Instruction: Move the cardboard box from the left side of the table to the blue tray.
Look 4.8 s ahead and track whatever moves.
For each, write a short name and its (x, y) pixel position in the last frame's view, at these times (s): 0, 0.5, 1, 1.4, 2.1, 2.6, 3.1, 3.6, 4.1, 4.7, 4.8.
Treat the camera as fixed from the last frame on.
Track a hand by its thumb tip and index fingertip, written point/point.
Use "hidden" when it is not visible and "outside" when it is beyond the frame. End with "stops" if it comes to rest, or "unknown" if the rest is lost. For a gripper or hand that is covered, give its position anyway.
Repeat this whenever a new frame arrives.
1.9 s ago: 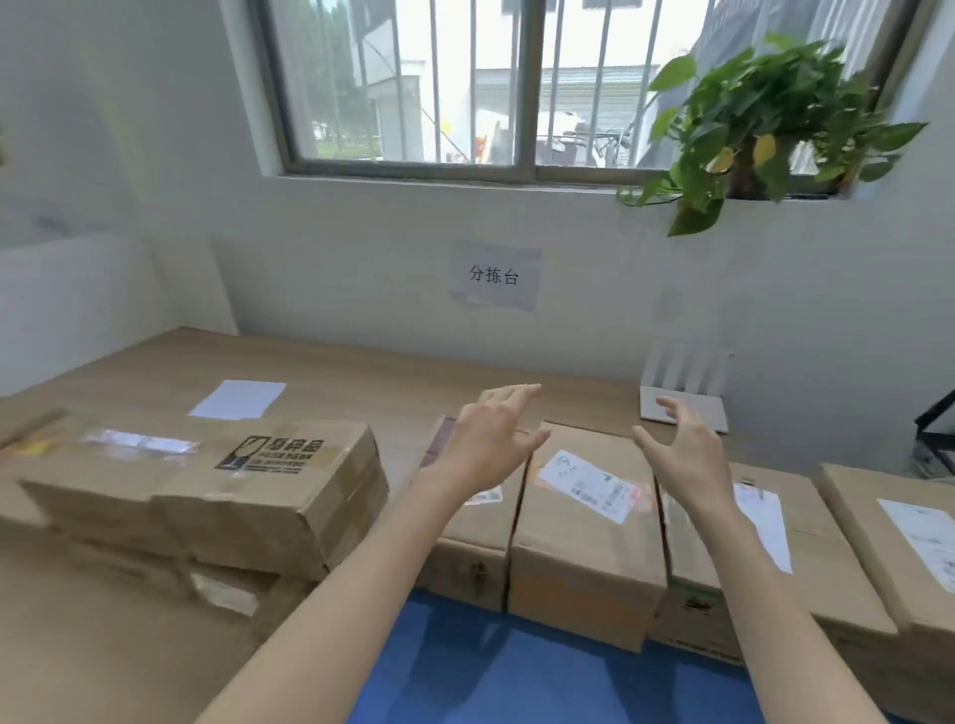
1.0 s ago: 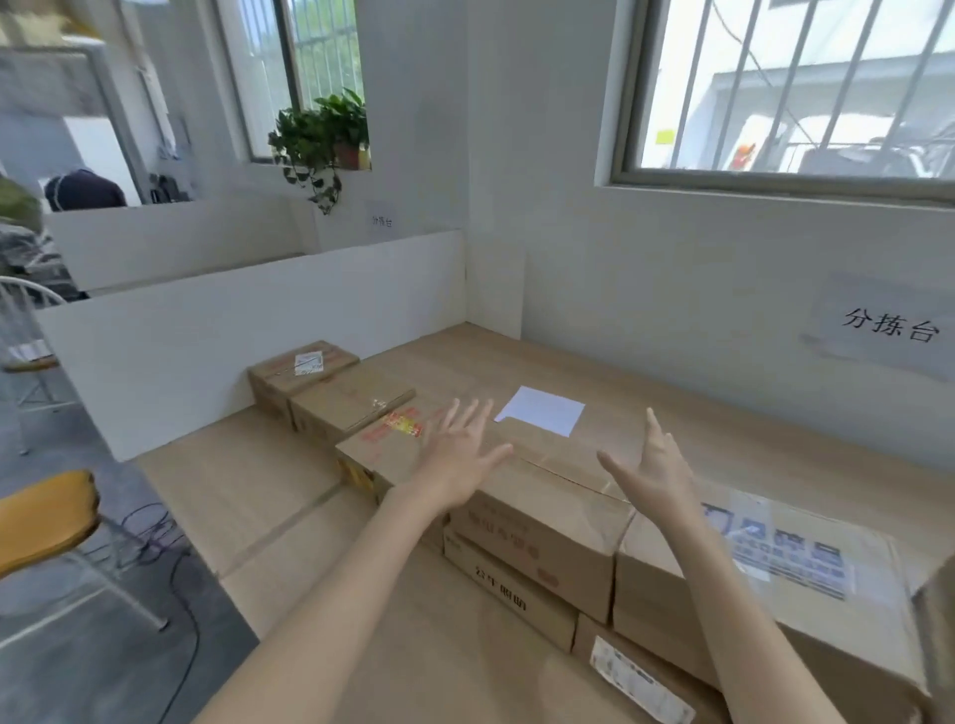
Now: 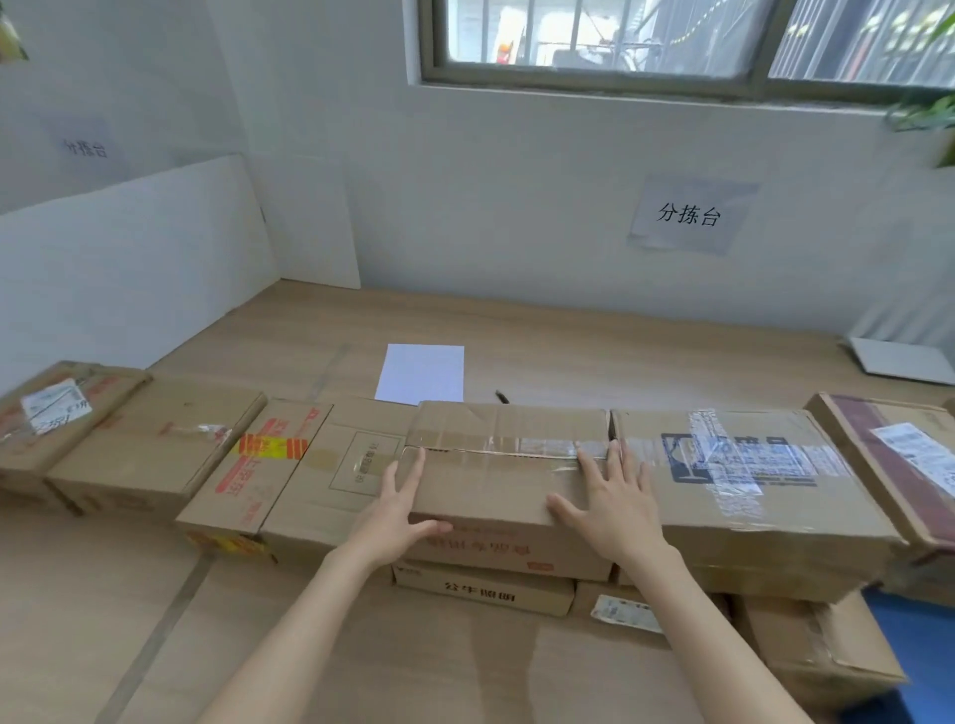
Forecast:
wide cardboard box with red lettering and clear tape: (510, 485) (495, 480) (493, 377) (617, 391) outside outside outside outside outside stops
left hand: (453, 525)/(424, 444) (442, 519)/(409, 441) (439, 410)/(392, 321) (552, 408)/(501, 309) outside outside outside outside outside (738, 529)/(643, 443) (722, 546)/(627, 444)
right hand: (550, 488)/(582, 439) (546, 535)/(582, 435) (565, 436)/(613, 325) (702, 459)/(762, 336) outside outside outside outside outside (867, 537)/(872, 444) (826, 546)/(842, 440)

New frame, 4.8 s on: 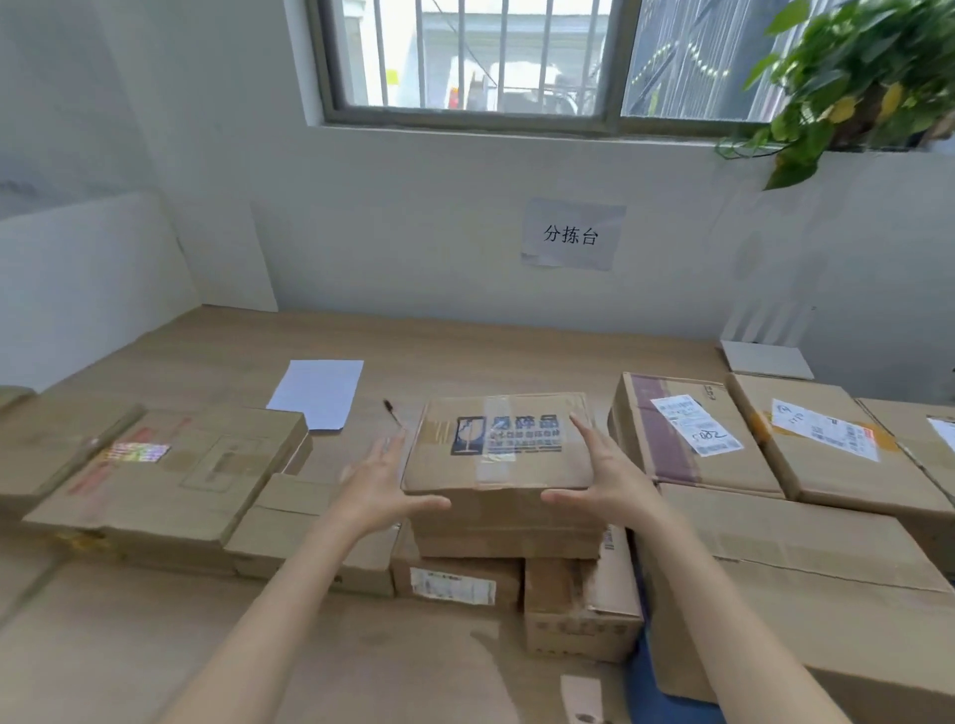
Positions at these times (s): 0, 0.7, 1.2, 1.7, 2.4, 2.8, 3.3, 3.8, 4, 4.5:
cardboard box with black fragile symbol: (501, 472) (508, 428) (756, 377) outside outside outside outside outside stops
left hand: (452, 499)/(402, 421) (453, 461)/(434, 383) (731, 409)/(697, 302) outside outside outside outside outside (884, 529)/(844, 513) (559, 485)/(542, 458)
right hand: (537, 494)/(572, 408) (555, 469)/(584, 381) (891, 439)/(932, 325) outside outside outside outside outside outside (661, 468)/(659, 427)

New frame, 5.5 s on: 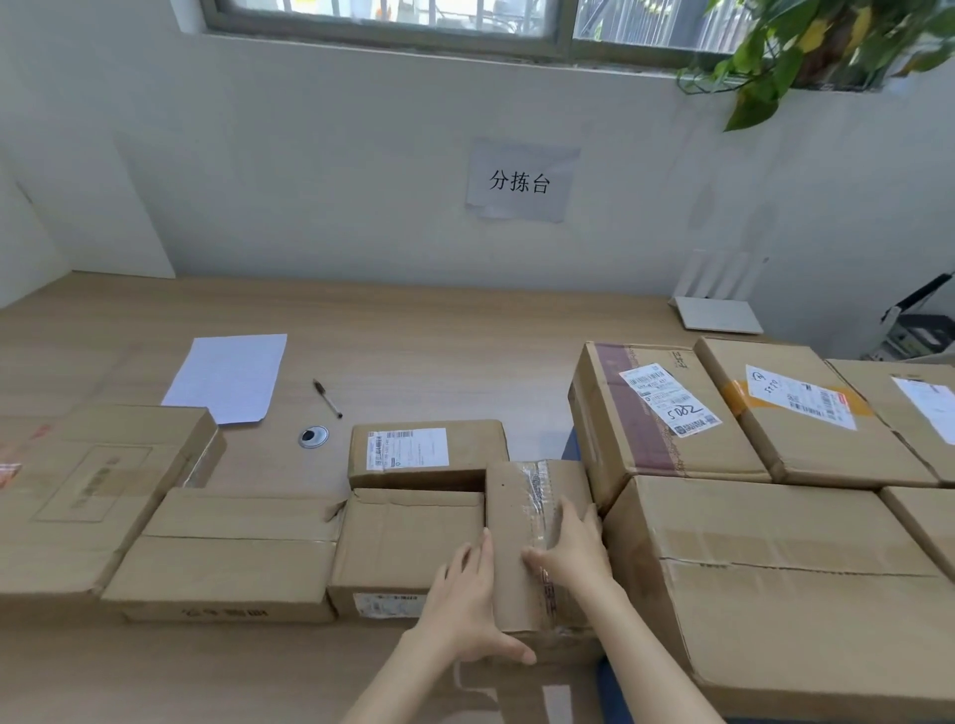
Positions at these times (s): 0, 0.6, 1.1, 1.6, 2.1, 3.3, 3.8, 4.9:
small narrow taped cardboard box: (540, 555) (540, 558) (542, 559) (548, 525) (536, 459) outside outside outside
left hand: (536, 656)/(484, 521) (533, 648)/(482, 518) (527, 644)/(475, 515) (534, 618)/(478, 477) (513, 551)/(481, 393) outside outside outside
right hand: (520, 547)/(563, 495) (547, 538)/(565, 492) (569, 508)/(576, 476) (557, 509)/(574, 438) (592, 568)/(566, 411) outside outside outside

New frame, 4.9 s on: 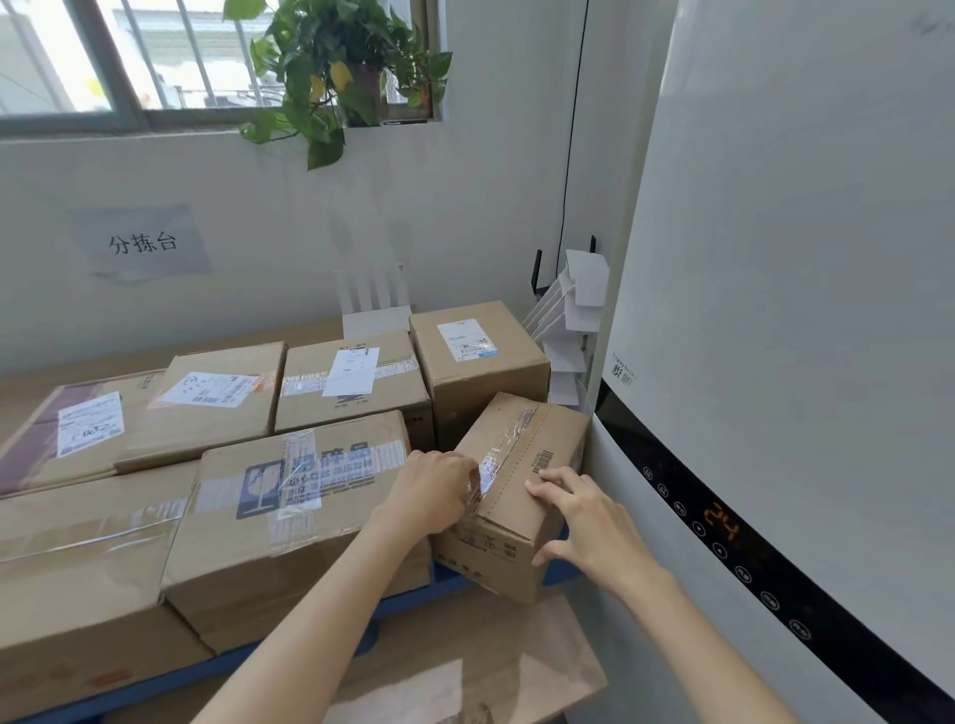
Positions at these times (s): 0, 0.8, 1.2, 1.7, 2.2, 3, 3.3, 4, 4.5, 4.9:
small narrow taped cardboard box: (510, 490) (515, 484) (511, 478) (513, 475) (515, 475) (498, 462) stops
left hand: (458, 482)/(476, 466) (472, 480)/(471, 438) (450, 481)/(406, 426) (452, 529)/(418, 437) (446, 537)/(421, 440) (222, 442)/(220, 421) outside outside outside unknown
right hand: (529, 552)/(525, 471) (480, 557)/(512, 509) (460, 526)/(486, 474) (465, 531)/(468, 459) (462, 541)/(468, 468) (315, 422)/(334, 381) (25, 431)/(67, 375) outside outside outside

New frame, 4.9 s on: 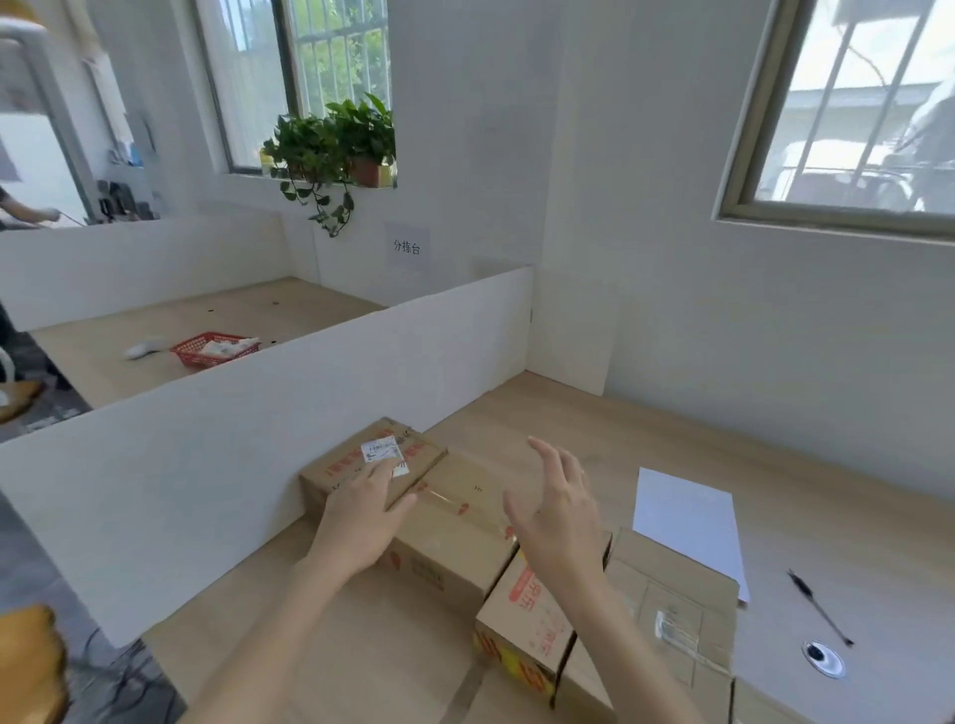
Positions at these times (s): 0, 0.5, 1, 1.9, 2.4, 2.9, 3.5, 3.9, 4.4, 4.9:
cardboard box with red print and handwritten white label: (370, 466) (370, 466) (372, 469) (363, 413) (476, 395) outside outside hidden outside outside
left hand: (411, 490)/(398, 454) (314, 480)/(317, 442) (324, 504)/(321, 455) (324, 430)/(319, 393) (437, 402)/(422, 357) outside/(891, 559) outside outside outside outside
right hand: (508, 489)/(528, 434) (388, 487)/(412, 440) (347, 511)/(390, 469) (360, 450)/(397, 401) (481, 432)/(525, 376) outside unknown

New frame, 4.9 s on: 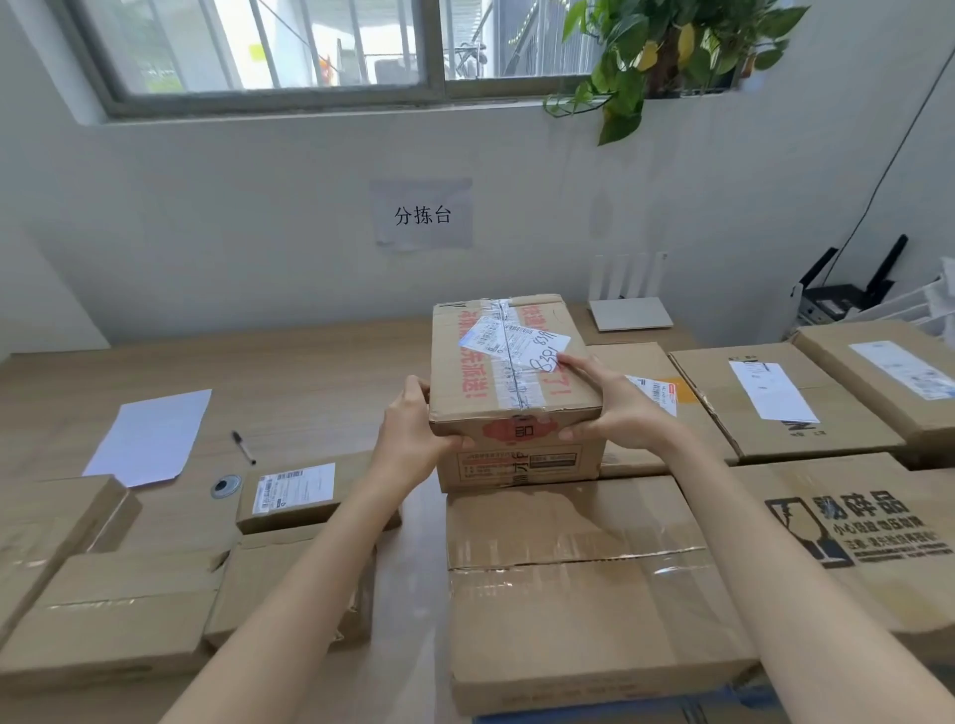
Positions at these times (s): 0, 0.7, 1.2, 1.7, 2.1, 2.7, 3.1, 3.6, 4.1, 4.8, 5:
cardboard box with red print and handwritten white label: (513, 391) (512, 394) (571, 366) stops
left hand: (473, 441)/(437, 399) (467, 450)/(438, 375) (248, 419)/(243, 394) outside outside outside outside outside outside outside outside
right hand: (558, 440)/(556, 355) (543, 422)/(562, 355) (369, 377)/(386, 343) outside outside outside outside outside outside outside outside

